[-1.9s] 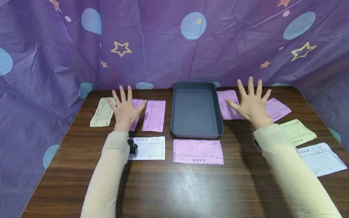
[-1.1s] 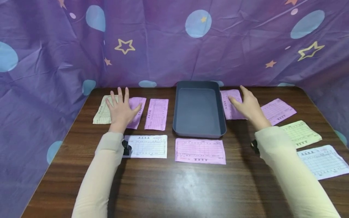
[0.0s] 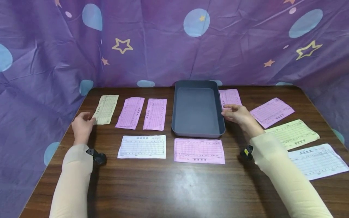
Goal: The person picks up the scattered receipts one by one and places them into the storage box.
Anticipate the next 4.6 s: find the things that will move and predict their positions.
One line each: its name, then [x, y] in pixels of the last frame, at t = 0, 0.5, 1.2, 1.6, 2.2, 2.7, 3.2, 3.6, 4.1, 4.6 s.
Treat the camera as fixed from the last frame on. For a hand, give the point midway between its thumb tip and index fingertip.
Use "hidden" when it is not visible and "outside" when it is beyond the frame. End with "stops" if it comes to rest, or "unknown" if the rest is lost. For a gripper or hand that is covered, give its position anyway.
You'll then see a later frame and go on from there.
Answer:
yellow receipt: [106, 110] [104, 110] [104, 111] [103, 110] [101, 104] [124, 96] [160, 100] [178, 105] [192, 106] [196, 108]
left hand: [99, 115] [101, 117] [102, 120] [98, 119] [98, 113] [119, 105] [152, 106] [170, 109] [184, 109] [190, 109]

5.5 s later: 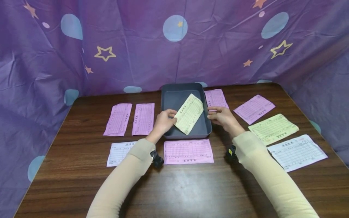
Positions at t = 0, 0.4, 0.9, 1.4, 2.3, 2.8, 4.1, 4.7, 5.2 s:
pink receipt: [118, 119] [118, 119] [118, 119] [118, 119] [118, 119] [118, 119] [120, 121] [117, 122] [110, 115]
left hand: [181, 116] [181, 116] [172, 113] [142, 117] [112, 125] [114, 125] [114, 128] [111, 125] [111, 119]

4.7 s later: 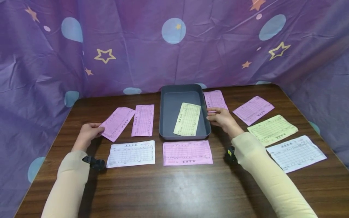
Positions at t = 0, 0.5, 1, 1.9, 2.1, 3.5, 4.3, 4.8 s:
pink receipt: [117, 124] [109, 116] [126, 106] [166, 107] [176, 110] [187, 117] stops
left hand: [110, 127] [110, 120] [125, 113] [164, 112] [173, 114] [182, 118] [176, 117] [151, 117]

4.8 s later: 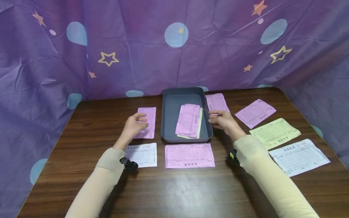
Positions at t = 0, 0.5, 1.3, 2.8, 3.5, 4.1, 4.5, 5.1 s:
pink receipt: [148, 122] [145, 123] [146, 125] [140, 109] [168, 107] [185, 112] [188, 116] [188, 121]
left hand: [153, 120] [143, 124] [144, 128] [138, 116] [164, 114] [180, 117] [182, 119] [184, 121]

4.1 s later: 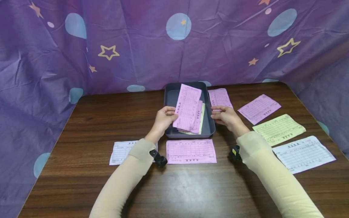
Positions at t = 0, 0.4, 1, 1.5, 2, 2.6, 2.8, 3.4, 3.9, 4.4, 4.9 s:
pink receipt: [187, 107] [190, 111] [189, 116] [190, 119] stops
white receipt: [123, 151] [123, 151] [123, 151] [123, 151] [123, 151] [123, 151] [123, 151] [136, 149] [137, 143] [134, 136] [130, 123]
left hand: [182, 113] [184, 115] [186, 116] [185, 115] [166, 116] [137, 130] [134, 132] [135, 139] [134, 136] [128, 133] [124, 126]

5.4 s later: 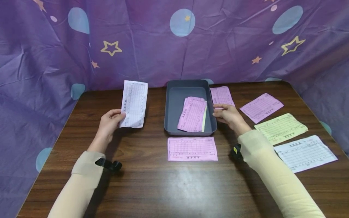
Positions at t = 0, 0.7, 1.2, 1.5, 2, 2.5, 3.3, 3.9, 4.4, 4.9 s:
white receipt: [134, 104] [167, 97] [187, 103] [191, 106] [192, 111] [193, 114] stops
left hand: [131, 113] [161, 106] [181, 109] [185, 110] [187, 113] [188, 113] [179, 113] [168, 124] [173, 138] [175, 141]

